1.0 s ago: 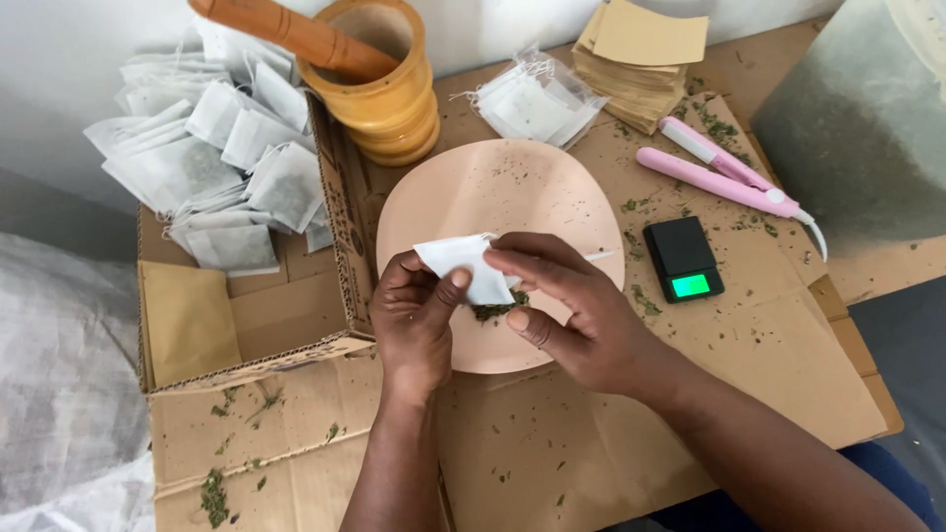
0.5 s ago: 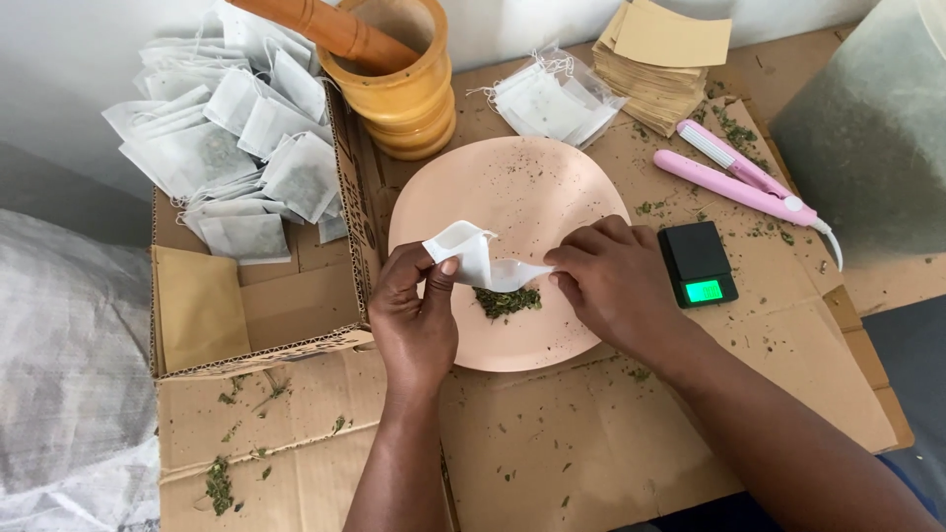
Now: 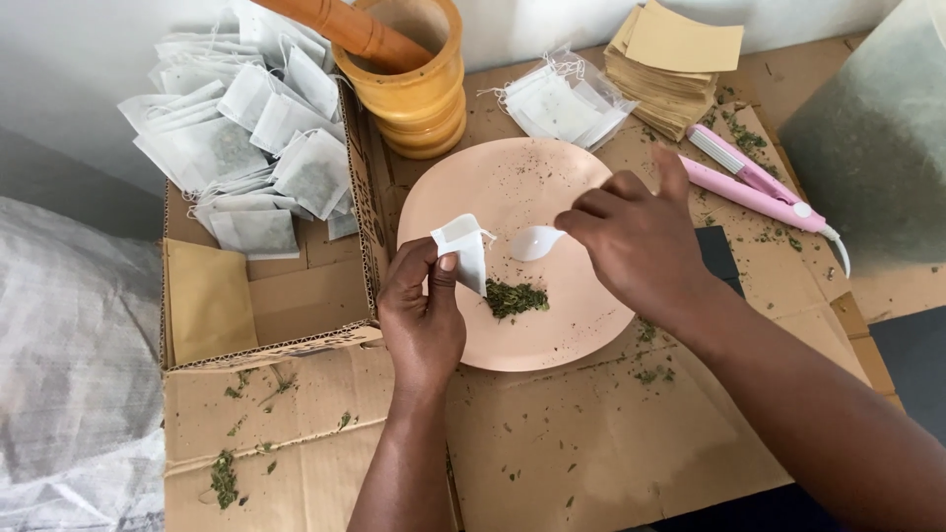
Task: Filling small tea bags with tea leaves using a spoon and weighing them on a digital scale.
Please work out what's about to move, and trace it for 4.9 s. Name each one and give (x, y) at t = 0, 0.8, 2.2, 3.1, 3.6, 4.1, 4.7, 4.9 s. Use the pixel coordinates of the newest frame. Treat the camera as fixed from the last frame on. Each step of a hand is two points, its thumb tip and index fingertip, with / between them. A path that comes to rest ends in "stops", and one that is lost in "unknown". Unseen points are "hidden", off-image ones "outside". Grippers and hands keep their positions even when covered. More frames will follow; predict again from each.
white tea bag: (464, 251) (460, 250) (464, 251) (499, 264) (500, 264) (499, 265) (491, 254) (482, 248)
white plastic spoon: (553, 236) (515, 250) (534, 248) (540, 180) (535, 181) (532, 192) (570, 160) (555, 236)
left hand: (445, 250)/(460, 251) (439, 251)/(455, 254) (443, 250)/(461, 253) (476, 263)/(489, 261) (476, 262)/(486, 260) (477, 262)/(489, 267) (469, 258)/(480, 255) (466, 252)/(477, 248)
right hand: (580, 219)/(567, 224) (529, 233)/(527, 242) (557, 234)/(545, 234) (584, 162)/(549, 161) (585, 160)/(545, 167) (576, 177)/(548, 178) (605, 159)/(587, 149) (588, 238)/(564, 226)

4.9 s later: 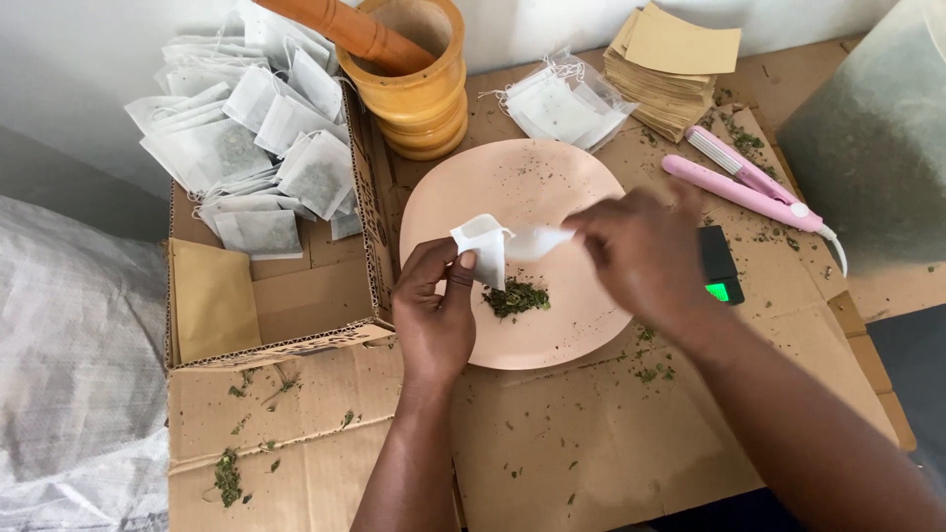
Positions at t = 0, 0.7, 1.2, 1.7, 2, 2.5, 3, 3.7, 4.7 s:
white tea bag: (482, 248) (508, 266) (498, 262) (490, 259) (493, 260) (495, 262) (493, 262) (491, 262) (575, 299)
white plastic spoon: (554, 236) (567, 271) stops
left hand: (466, 252)/(477, 248) (509, 269)/(497, 257) (488, 262)/(486, 254) (484, 259)/(480, 253) (485, 260)/(481, 252) (489, 262)/(485, 256) (486, 262)/(485, 256) (485, 261)/(482, 255) (573, 306)/(573, 293)
right hand: (587, 239)/(563, 227) (528, 262)/(523, 257) (697, 243)/(687, 228) (753, 263)/(722, 250) (751, 266)/(716, 250) (753, 268)/(714, 250) (761, 258)/(727, 240) (744, 281)/(737, 242) (642, 331)/(635, 290)

